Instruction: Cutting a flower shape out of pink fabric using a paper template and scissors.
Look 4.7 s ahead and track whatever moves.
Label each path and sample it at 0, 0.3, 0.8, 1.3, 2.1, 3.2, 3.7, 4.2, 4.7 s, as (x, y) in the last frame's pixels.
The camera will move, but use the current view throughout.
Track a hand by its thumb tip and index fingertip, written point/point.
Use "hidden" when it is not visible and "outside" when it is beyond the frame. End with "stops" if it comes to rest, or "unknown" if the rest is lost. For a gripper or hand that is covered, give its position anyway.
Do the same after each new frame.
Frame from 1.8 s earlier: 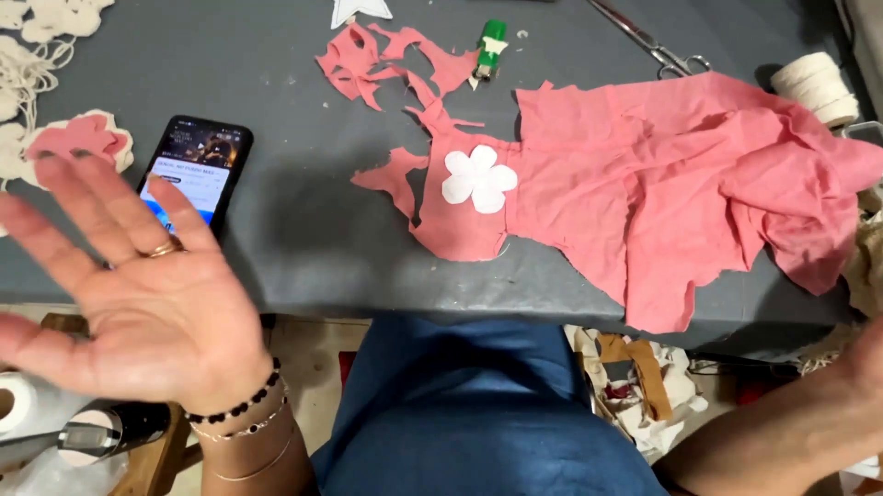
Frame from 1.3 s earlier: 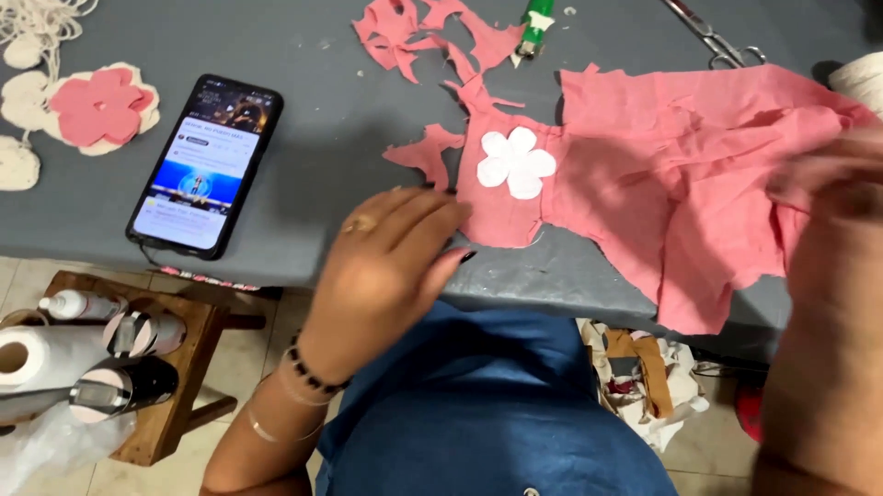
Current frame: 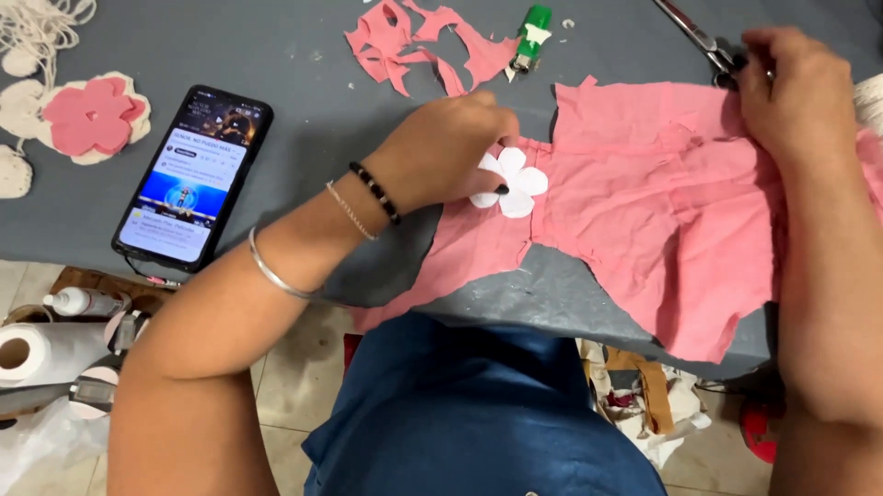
white paper flower template: (509, 182) (509, 176) (490, 199) stops
metal scissors: (709, 48) (714, 51) (717, 43) (667, 138) (563, 334) (541, 303) (541, 300) (540, 297) (540, 280)
small pink fabric piece: (483, 227) (483, 227) (483, 227) (483, 227) (469, 178) (460, 156) (461, 159) (455, 150) (452, 144)
left hand: (485, 181)/(496, 155) (488, 177)/(499, 148) (483, 172)/(467, 177) (491, 195)/(483, 170) (495, 251)/(499, 258) (495, 234)/(502, 231) (490, 237)/(492, 243) (487, 239)/(485, 251) (484, 232)/(480, 252)
right hand: (750, 62)/(747, 34) (747, 85)/(740, 58) (739, 94)/(752, 64) unknown

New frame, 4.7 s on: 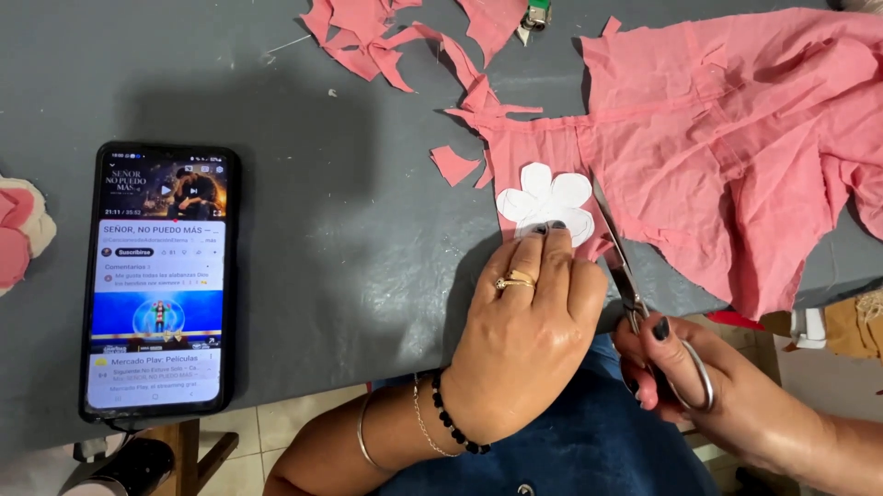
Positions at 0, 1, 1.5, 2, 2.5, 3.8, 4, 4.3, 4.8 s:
white paper flower template: (545, 205) (548, 203) (547, 201) (550, 203) (558, 215) (567, 216) (548, 207) (555, 216) (577, 245)
metal scissors: (631, 289) (630, 246) (623, 221) (620, 174) (713, 93) (705, 2) stops
small pink fabric piece: (541, 176) (543, 170) (541, 162) (549, 166) (569, 199) (592, 251) (574, 253) (576, 263) (570, 242)
left hand: (575, 262)/(570, 284) (591, 257)/(575, 281) (585, 255)/(575, 277) (601, 251)/(578, 272) (628, 287)/(588, 283) (567, 306)/(565, 303) (558, 329)/(538, 337) (548, 304)/(527, 297) (557, 267)/(558, 276)
right hand: (646, 315)/(654, 375) (642, 255)/(643, 333) (630, 237)/(656, 316) (626, 195)/(654, 273) (708, 171)/(693, 159) (612, 217)/(602, 181) (574, 235)/(579, 177) (585, 212)/(592, 197) (587, 228)/(582, 211)

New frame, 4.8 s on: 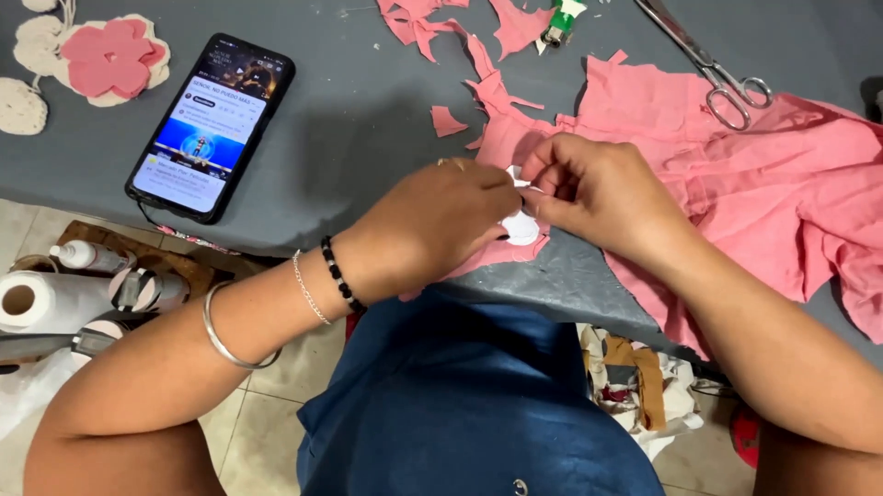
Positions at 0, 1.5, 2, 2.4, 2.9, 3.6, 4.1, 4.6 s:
white paper flower template: (519, 215) (521, 166) (536, 161) (538, 189) (374, 142) (359, 132) stops
small pink fabric piece: (510, 207) (523, 162) (530, 158) (542, 160) (530, 167) (530, 139) (544, 112) (564, 106)
left hand: (489, 218)/(489, 228) (508, 161)/(521, 56) (535, 165)/(555, 105) (521, 169)/(519, 155) (402, 109)/(403, 70) (503, 98)/(571, 95) (498, 88)/(563, 102) (504, 82)/(571, 88)
right hand: (529, 200)/(527, 183) (572, 114)/(593, 78) (572, 97)/(577, 81) (581, 106)/(577, 78) (582, 108)/(566, 88) (602, 132)/(610, 93) (607, 122)/(596, 54) (654, 65)/(620, 59)

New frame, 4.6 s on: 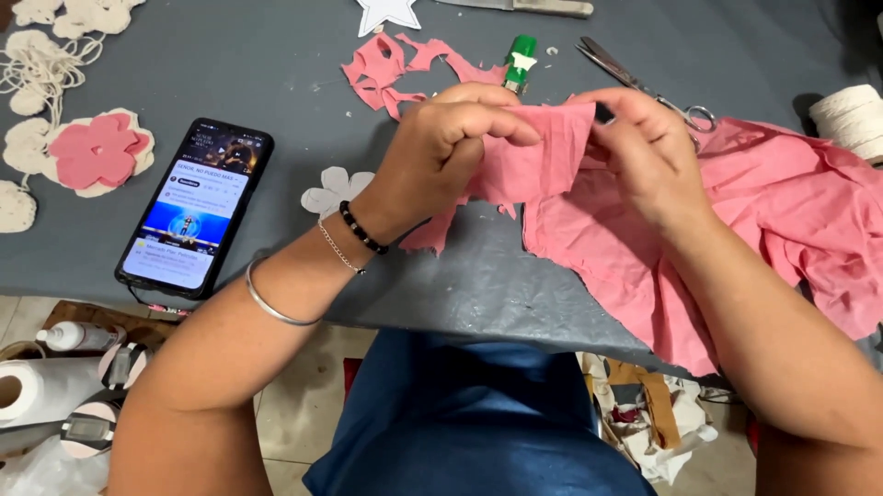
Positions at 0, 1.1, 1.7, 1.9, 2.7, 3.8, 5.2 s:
white paper flower template: (337, 196) (337, 196) (337, 196) (337, 196) (337, 196) (337, 196) (461, 249)
small pink fabric piece: (524, 154) (663, 335) (478, 262) (461, 250) (457, 259) stops
left hand: (466, 140)/(527, 139) (610, 327)/(664, 304) (450, 255)/(475, 241) (467, 292)/(457, 280) (447, 329)/(471, 276) (408, 261)/(407, 228) (447, 249)/(452, 191)
right hand: (599, 112)/(569, 108) (709, 295)/(677, 220) (507, 230)/(505, 220) (485, 263)/(474, 244) (483, 275)/(453, 230) (487, 276)/(456, 230) (488, 265)/(480, 231)

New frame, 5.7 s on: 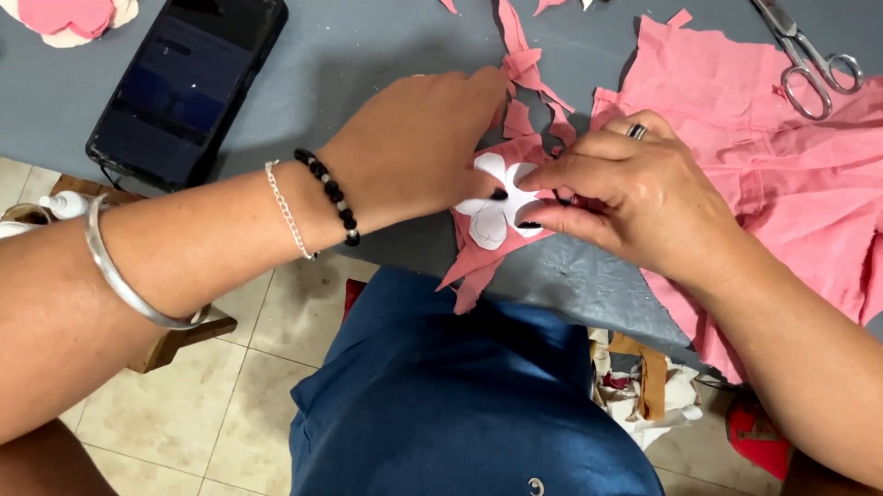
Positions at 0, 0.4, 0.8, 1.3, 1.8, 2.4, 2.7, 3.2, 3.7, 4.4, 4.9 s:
white paper flower template: (502, 200) (501, 205) (533, 186) (588, 184) (697, 6) (630, 60) (612, 41) outside outside outside (633, 4)
metal scissors: (793, 37) (793, 37) (793, 37) (793, 37) (793, 37) (793, 37) (793, 37) (798, 41) outside outside outside
small pink fabric piece: (499, 214) (504, 209) (530, 189) (588, 197) (706, 7) (646, 49) (630, 38) outside outside outside outside
left hand: (479, 187)/(475, 134) (474, 191)/(476, 170) (517, 170)/(499, 164) (579, 151)/(571, 146) (711, 4)/outside (628, 48)/(572, 48) (608, 21)/(570, 25) outside outside outside outside
right hand: (527, 221)/(526, 182) (525, 222)/(550, 125) (574, 162)/(580, 150) (645, 130)/(646, 114) (711, 48)/(710, 44) (697, 58)/(691, 53) outside (813, 101)/(832, 43) outside outside (669, 0)/outside

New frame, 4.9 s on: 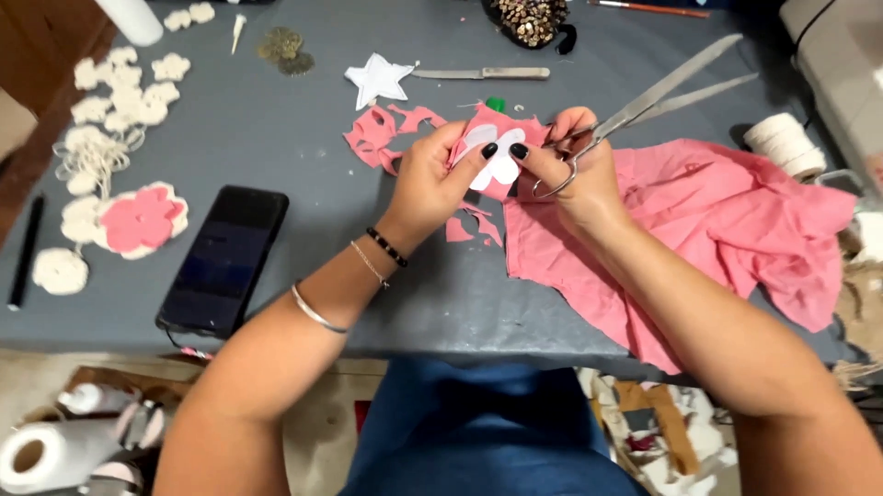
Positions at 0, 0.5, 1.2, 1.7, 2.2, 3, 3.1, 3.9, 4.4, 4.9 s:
white paper flower template: (491, 156) (466, 129) (467, 205) (408, 347) (378, 426) (504, 165) (492, 161) (474, 118) (488, 141) (488, 141)
metal scissors: (607, 128) (578, 94) (546, 154) (546, 154) (546, 154) (562, 132) (564, 131) (585, 123) (623, 123) (622, 127)
small pink fabric piece: (497, 149) (471, 123) (462, 199) (411, 323) (377, 412) (507, 160) (494, 155) (472, 112) (497, 132) (496, 132)
left hand: (487, 144)/(488, 138) (449, 119)/(451, 129) (453, 182)/(477, 173) (371, 334)/(403, 314) (346, 404)/(373, 404) (498, 153)/(495, 159) (479, 152)/(490, 151) (473, 106)/(475, 97) (488, 129)/(487, 138) (486, 132)/(480, 149)
right hand: (514, 147)/(554, 136) (558, 92)/(595, 120) (610, 186)/(628, 82) (773, 31)/(757, 14) (642, 167)/(542, 82) (589, 164)/(589, 134) (592, 164)/(601, 150) (505, 142)/(522, 154) (516, 129)/(564, 136) (526, 132)/(570, 136)

